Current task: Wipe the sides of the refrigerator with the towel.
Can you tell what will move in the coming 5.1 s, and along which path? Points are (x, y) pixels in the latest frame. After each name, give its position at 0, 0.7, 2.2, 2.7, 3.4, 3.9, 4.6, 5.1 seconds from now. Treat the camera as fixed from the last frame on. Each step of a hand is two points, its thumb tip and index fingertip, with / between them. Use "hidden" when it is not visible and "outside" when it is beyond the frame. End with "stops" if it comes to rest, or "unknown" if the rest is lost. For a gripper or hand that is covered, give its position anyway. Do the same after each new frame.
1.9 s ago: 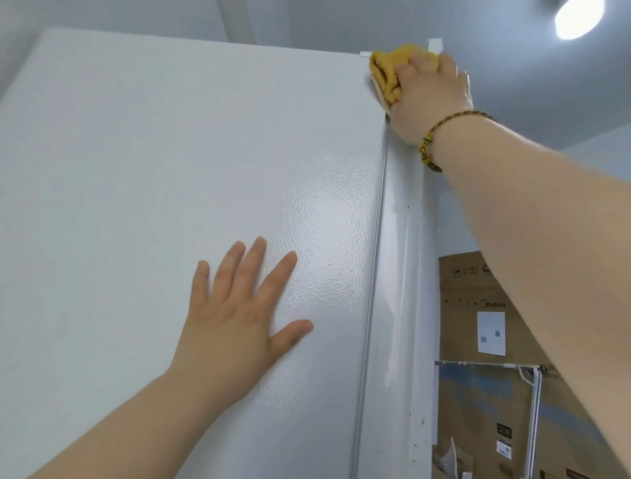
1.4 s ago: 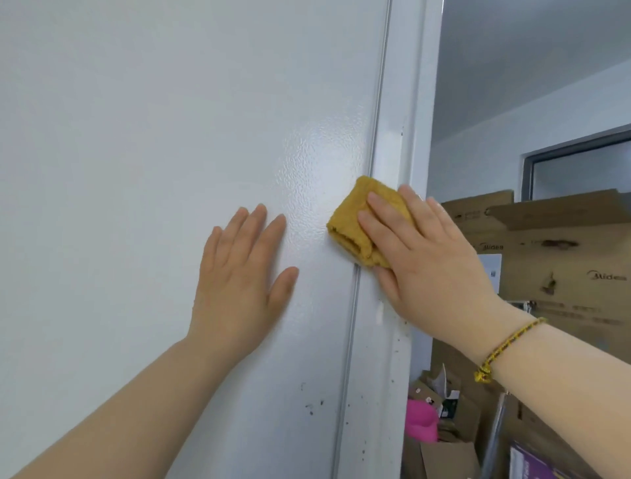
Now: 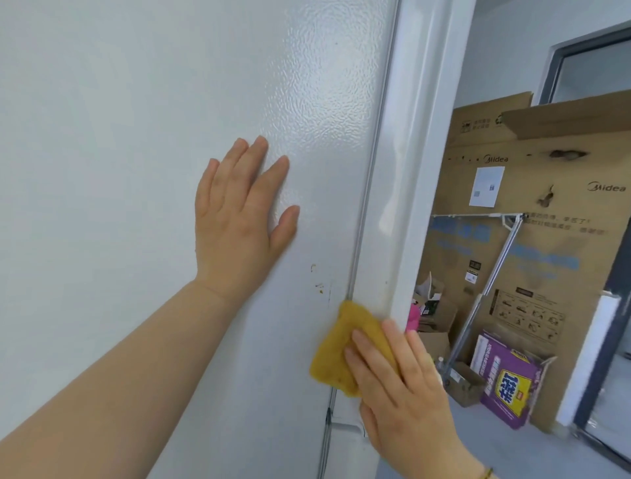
yellow towel: (349, 348) (337, 293) (367, 346) (346, 443) outside outside outside (358, 456)
left hand: (288, 195)/(276, 153) (263, 315)/(240, 273) (273, 329)/(235, 277) (326, 441)/(306, 391) outside/(310, 472) outside outside/(355, 478) (372, 471)/(381, 450)
right hand: (366, 364)/(349, 330) (364, 298)/(334, 272) (373, 344)/(369, 339) (355, 441)/(340, 433) (372, 477)/(373, 422) outside/(374, 432) outside/(371, 437) outside/(364, 443)

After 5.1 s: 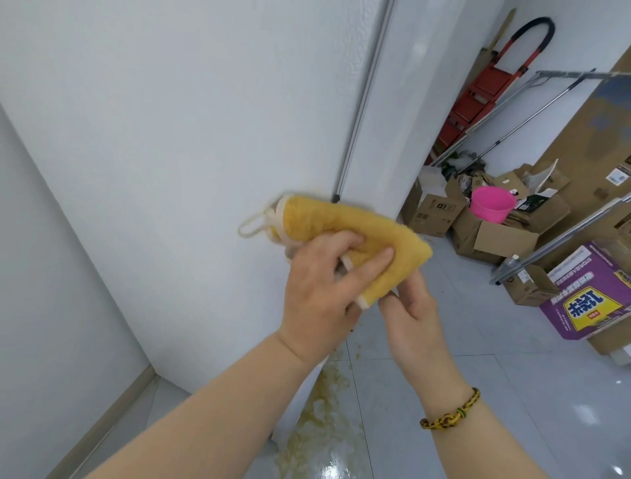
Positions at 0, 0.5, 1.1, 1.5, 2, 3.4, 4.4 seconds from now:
yellow towel: (355, 239) (329, 256) (314, 335) (328, 327) (328, 323) (312, 304) (340, 283)
left hand: (367, 259)/(381, 239) (330, 265)/(342, 250) (312, 346)/(323, 322) (339, 339)/(331, 318) (338, 333)/(328, 331) (310, 301)/(313, 300) (343, 278)/(346, 264)
right hand: (372, 289)/(371, 238) (393, 293)/(383, 234) (383, 298)/(382, 232) (376, 304)/(382, 234) (375, 304)/(385, 236) (373, 296)/(383, 230) (364, 303)/(385, 239)

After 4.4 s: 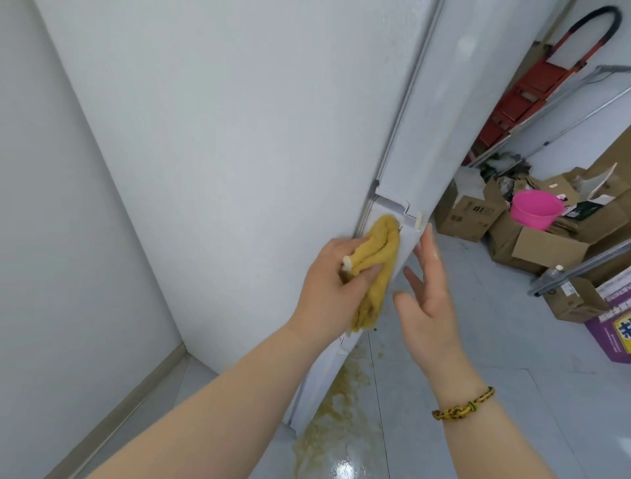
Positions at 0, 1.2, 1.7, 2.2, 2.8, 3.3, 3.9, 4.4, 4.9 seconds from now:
yellow towel: (375, 265) (319, 349) (324, 361) (328, 364) (341, 358) (304, 373) (319, 366) (327, 358) (323, 363)
left hand: (377, 261)/(383, 245) (318, 335)/(326, 344) (326, 343)/(334, 354) (333, 345)/(342, 355) (332, 364)/(346, 351) (296, 355)/(298, 361) (318, 347)/(324, 357) (321, 362)/(325, 352) (318, 362)/(331, 363)
right hand: (397, 288)/(423, 224) (344, 348)/(361, 329) (346, 349)/(365, 328) (347, 353)/(357, 331) (362, 361)/(358, 333) (342, 359)/(353, 337) (341, 353)/(355, 330) (347, 358)/(353, 335) (352, 377)/(354, 341)

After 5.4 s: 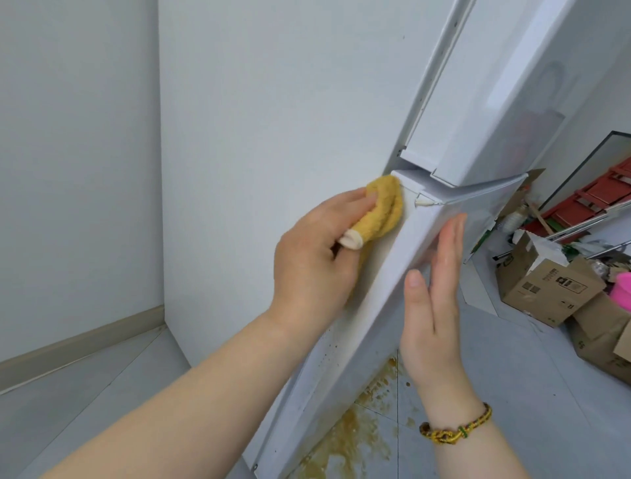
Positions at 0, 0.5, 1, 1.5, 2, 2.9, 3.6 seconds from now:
yellow towel: (377, 213) (309, 371) (316, 355) (321, 369) (313, 382) (293, 413) (282, 431)
left hand: (357, 230)/(382, 191) (297, 385)/(314, 356) (300, 366)/(327, 337) (316, 386)/(331, 360) (311, 390)/(323, 367) (291, 415)/(296, 394) (276, 437)/(284, 407)
right hand: (409, 265)/(447, 217) (362, 317)/(409, 265) (347, 330)/(390, 283) (359, 331)/(392, 284) (364, 332)/(391, 288) (311, 387)/(359, 358) (317, 380)/(365, 355)

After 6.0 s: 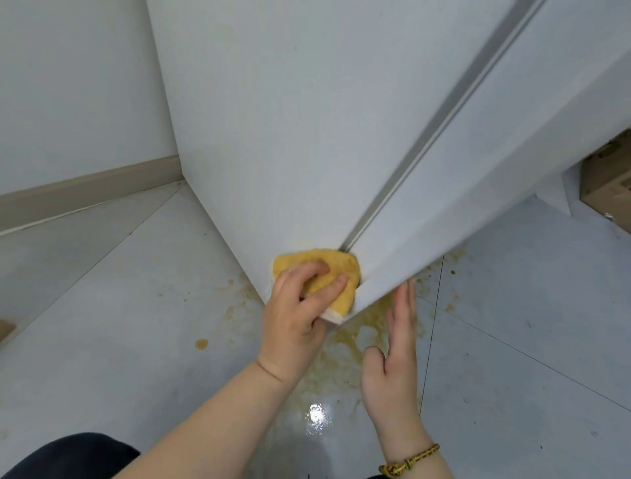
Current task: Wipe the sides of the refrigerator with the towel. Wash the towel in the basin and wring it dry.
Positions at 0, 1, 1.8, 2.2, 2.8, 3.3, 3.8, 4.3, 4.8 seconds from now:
yellow towel: (320, 278) (289, 358) hidden hidden hidden hidden hidden hidden hidden
left hand: (332, 280)/(345, 265) (286, 336)/(291, 334) unknown
right hand: (334, 347)/(349, 284) (334, 343)/(376, 286) (247, 164)/(82, 263) unknown

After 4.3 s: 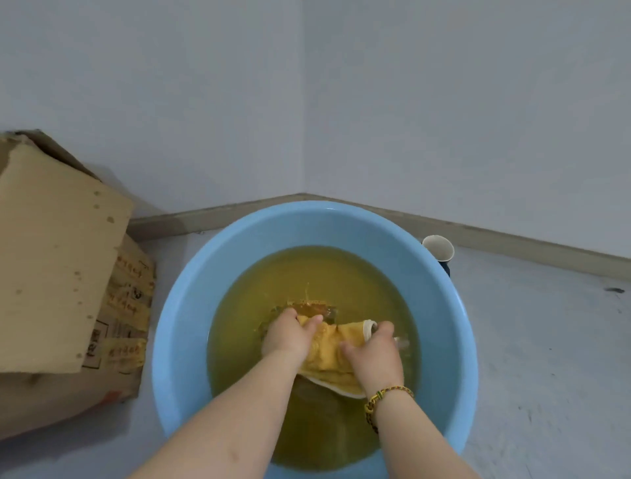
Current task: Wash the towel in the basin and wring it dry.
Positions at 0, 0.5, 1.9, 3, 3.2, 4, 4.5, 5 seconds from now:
yellow towel: (331, 354) (330, 333) (336, 326) (358, 329) (361, 330) (328, 326) (322, 332) (341, 335)
left hand: (316, 311)/(295, 310) (306, 284)/(307, 294) (344, 255)/(356, 278) (344, 324)/(349, 317) (356, 322)/(358, 312) (334, 281)/(333, 279) (327, 267)/(310, 306) (342, 304)/(346, 264)
right hand: (343, 340)/(369, 327) (330, 310)/(340, 311) (315, 377)/(366, 287) (362, 330)/(367, 339) (351, 347)/(367, 346) (331, 323)/(336, 332) (305, 346)/(318, 354) (349, 326)/(354, 319)

